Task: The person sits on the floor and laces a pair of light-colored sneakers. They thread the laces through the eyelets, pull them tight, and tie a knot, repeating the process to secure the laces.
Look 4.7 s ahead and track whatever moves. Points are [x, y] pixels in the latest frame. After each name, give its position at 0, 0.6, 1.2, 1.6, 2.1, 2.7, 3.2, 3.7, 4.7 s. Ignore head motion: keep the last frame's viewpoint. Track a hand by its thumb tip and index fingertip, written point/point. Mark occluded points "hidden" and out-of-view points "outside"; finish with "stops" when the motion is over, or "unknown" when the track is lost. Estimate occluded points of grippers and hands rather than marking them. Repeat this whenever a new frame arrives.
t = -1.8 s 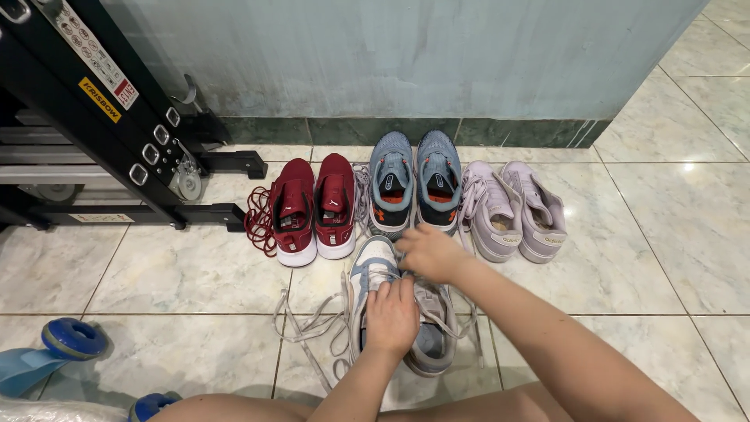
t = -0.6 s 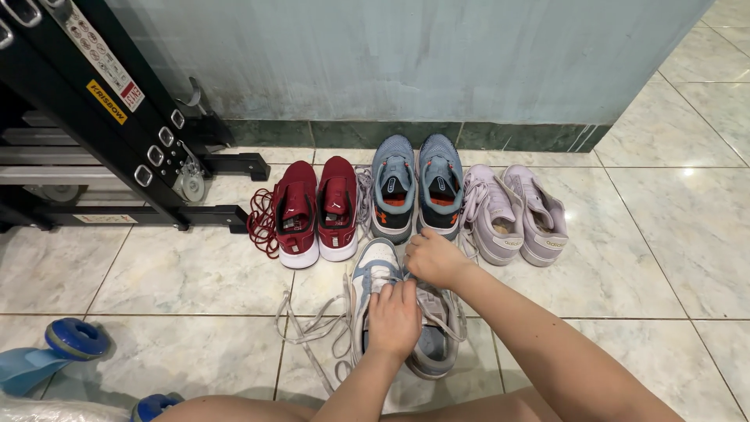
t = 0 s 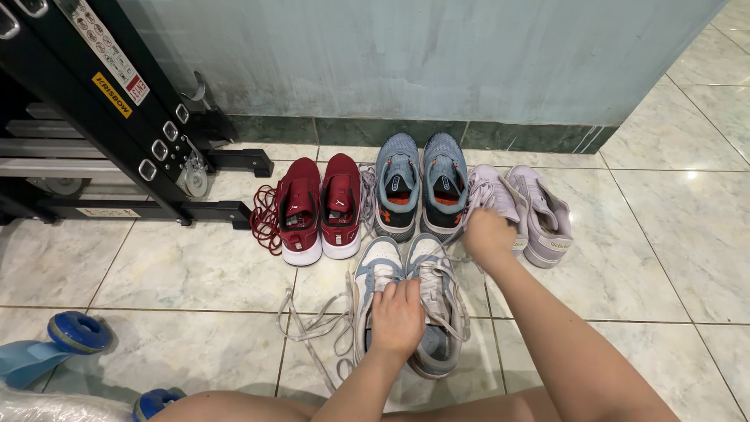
light grey shoelace: [441, 270] [433, 293] [464, 267] [453, 274] [450, 264] [466, 269] [471, 286] [455, 301] [447, 304]
left hand: [415, 305]/[416, 284] [414, 306]/[414, 285] [418, 306]/[419, 288] [417, 304]/[417, 291] [426, 322]/[434, 307] [422, 270]/[432, 253] [431, 266]/[440, 258] [432, 270]/[429, 261] [436, 271]/[441, 267]
right hand: [471, 223]/[472, 214] [417, 256]/[415, 252] [529, 237]/[528, 245] [440, 278]/[448, 274] [460, 264]/[470, 277] [509, 295]/[513, 301] [511, 262]/[516, 243] [463, 280]/[471, 306] [445, 285]/[461, 287]

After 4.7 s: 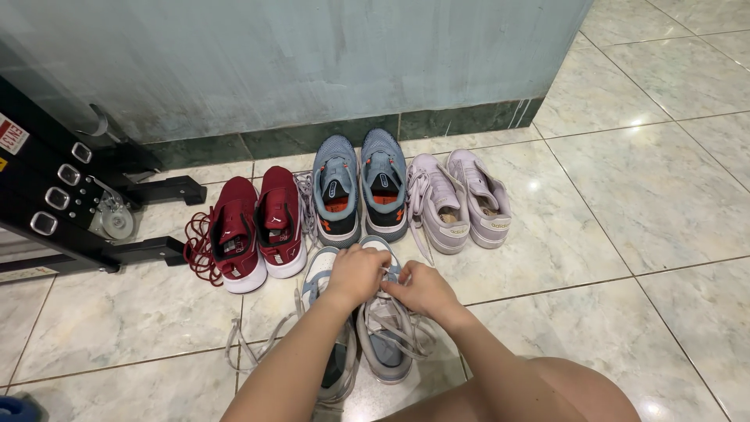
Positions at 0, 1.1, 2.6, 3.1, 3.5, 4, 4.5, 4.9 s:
light grey shoelace: [393, 305] [365, 261] [381, 293] [378, 284] [377, 275] [369, 280] [380, 285] [388, 277]
left hand: [378, 272]/[383, 268] [320, 223]/[316, 226] [382, 273]/[382, 273] [382, 255]/[394, 252] [371, 234]/[376, 233] [347, 308]/[340, 305] [370, 286]/[368, 270] [380, 268]/[382, 257]
right hand: [387, 286]/[405, 284] [389, 288]/[403, 298] [386, 286]/[404, 296] [387, 287]/[402, 297] [389, 287]/[403, 297] [386, 291]/[384, 265] [385, 270]/[402, 271] [385, 283]/[398, 256]

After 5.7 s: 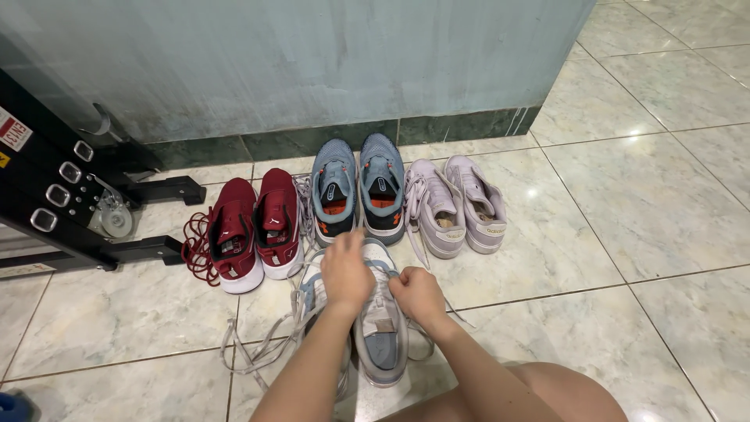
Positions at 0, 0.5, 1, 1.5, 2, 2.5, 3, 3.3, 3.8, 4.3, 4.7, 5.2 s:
light grey shoelace: [377, 281] [385, 285] [354, 274] [388, 286] [356, 263] [351, 274] [376, 277] [349, 277] [324, 282] [347, 285] [376, 272] [432, 279]
left hand: [357, 266]/[359, 239] [376, 266]/[377, 264] [317, 270]/[308, 263] [384, 269]/[383, 266] [313, 247]/[313, 242] [322, 259]/[333, 243] [367, 267]/[369, 268] [310, 258]/[314, 259] [161, 241]/[158, 248] [311, 283]/[318, 272] [360, 303]/[355, 309] [360, 301]/[353, 304]
right hand: [394, 281]/[402, 290] [396, 281]/[403, 289] [394, 282]/[402, 292] [395, 279]/[403, 291] [397, 279]/[404, 291] [395, 282]/[402, 292] [395, 280]/[404, 292] [396, 281]/[405, 293] [396, 282]/[405, 292] [384, 296]/[370, 285] [421, 251]/[410, 236] [544, 220]/[566, 211]

